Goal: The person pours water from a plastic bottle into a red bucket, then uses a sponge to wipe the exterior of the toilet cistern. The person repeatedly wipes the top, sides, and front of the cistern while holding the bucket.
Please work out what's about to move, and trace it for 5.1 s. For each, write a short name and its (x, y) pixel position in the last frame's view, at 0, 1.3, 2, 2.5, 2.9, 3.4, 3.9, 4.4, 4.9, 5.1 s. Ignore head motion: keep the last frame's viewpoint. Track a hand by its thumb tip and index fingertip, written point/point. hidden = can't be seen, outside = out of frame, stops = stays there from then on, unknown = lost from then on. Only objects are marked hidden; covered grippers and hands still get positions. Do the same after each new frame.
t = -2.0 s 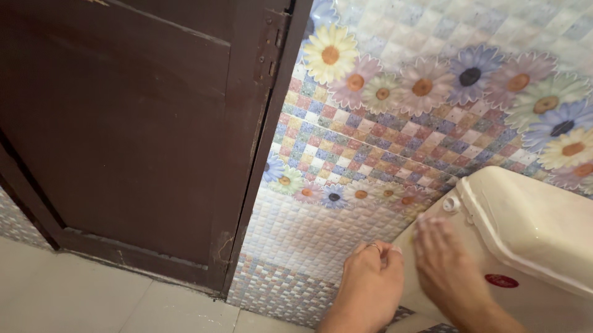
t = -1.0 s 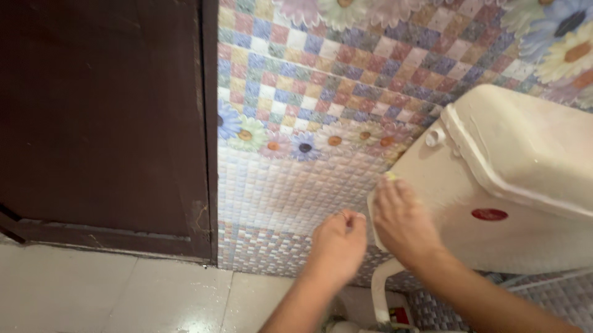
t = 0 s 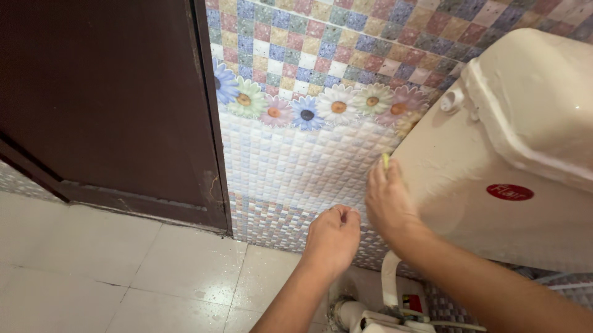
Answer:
yellow and green sponge: (385, 163) (386, 197) (495, 207) (516, 226) (526, 219) (497, 235) (513, 243) (459, 252) (515, 265) (566, 247)
left hand: (355, 210)/(353, 217) (357, 219)/(352, 220) (417, 214)/(405, 172) (567, 189)/outside (576, 213)/outside outside outside outside outside outside
right hand: (377, 205)/(375, 174) (403, 239)/(377, 209) (466, 247)/(480, 209) (484, 230)/(540, 221) (499, 221)/(572, 228) (453, 237)/(529, 242) (478, 241)/(544, 255) (452, 251)/(479, 262) (497, 257)/(535, 269) (525, 241)/outside

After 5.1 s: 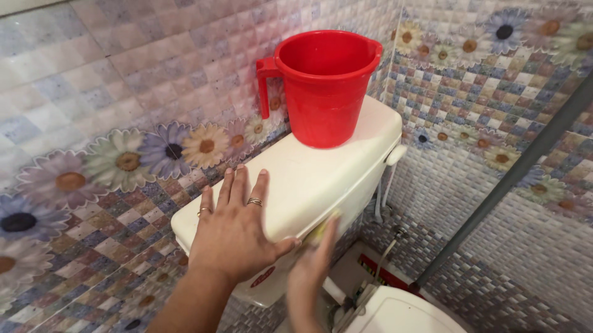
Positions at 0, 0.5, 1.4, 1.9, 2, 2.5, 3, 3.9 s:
yellow and green sponge: (322, 230) (315, 234) (391, 166) (372, 114) (368, 102) (342, 29) (329, 217) (360, 209)
left hand: (296, 242)/(259, 164) (294, 241)/(258, 167) (300, 249)/(259, 178) (300, 254)/(257, 186) (300, 253)/(257, 185) (301, 249)/(259, 179) (290, 231)/(270, 180) (327, 243)/(352, 180)
right hand: (308, 245)/(336, 215) (311, 243)/(329, 222) (386, 176)/(402, 153) (319, 104)/(309, 107) (318, 117)/(310, 122) (354, 27)/(342, 24) (327, 240)/(345, 207) (349, 228)/(367, 208)

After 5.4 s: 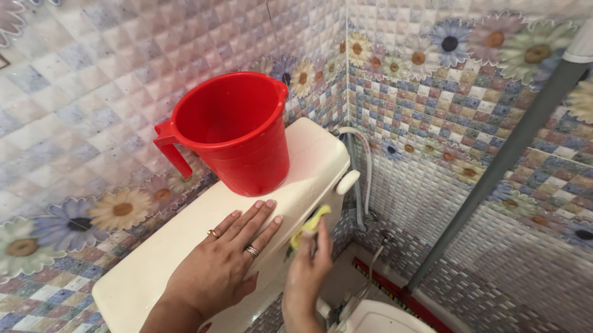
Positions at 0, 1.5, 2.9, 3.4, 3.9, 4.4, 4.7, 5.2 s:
yellow and green sponge: (308, 229) (337, 165) (225, 288) (173, 284) (103, 327) outside (55, 306) (128, 261)
left hand: (254, 281)/(282, 213) (253, 280)/(281, 215) (180, 281)/(163, 241) (128, 314)/(133, 276) (96, 326)/(123, 300) (117, 329)/(142, 304) outside/(127, 331) outside
right hand: (308, 233)/(320, 215) (336, 175)/(342, 157) (230, 292)/(231, 270) (185, 301)/(171, 273) outside/(106, 314) outside outside/(47, 317) (127, 277)/(125, 249)

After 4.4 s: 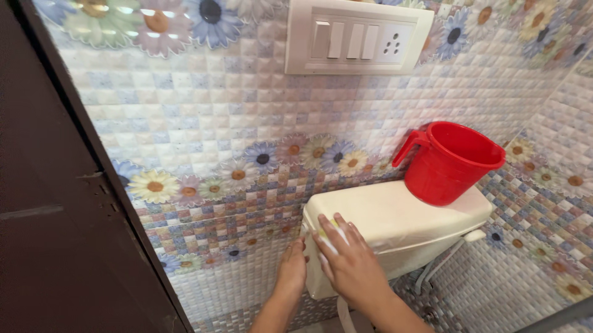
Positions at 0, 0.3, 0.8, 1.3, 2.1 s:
yellow and green sponge: (328, 234) (320, 203) (368, 202) (419, 220) hidden
left hand: (297, 242)/(305, 238) (294, 250)/(302, 246) (307, 252)/(310, 244) (351, 252)/(368, 212) (349, 262)/(360, 216)
right hand: (322, 254)/(314, 231) (315, 224)/(309, 207) (366, 210)/(366, 195) (416, 233)/(421, 209) (348, 273)/(336, 266)

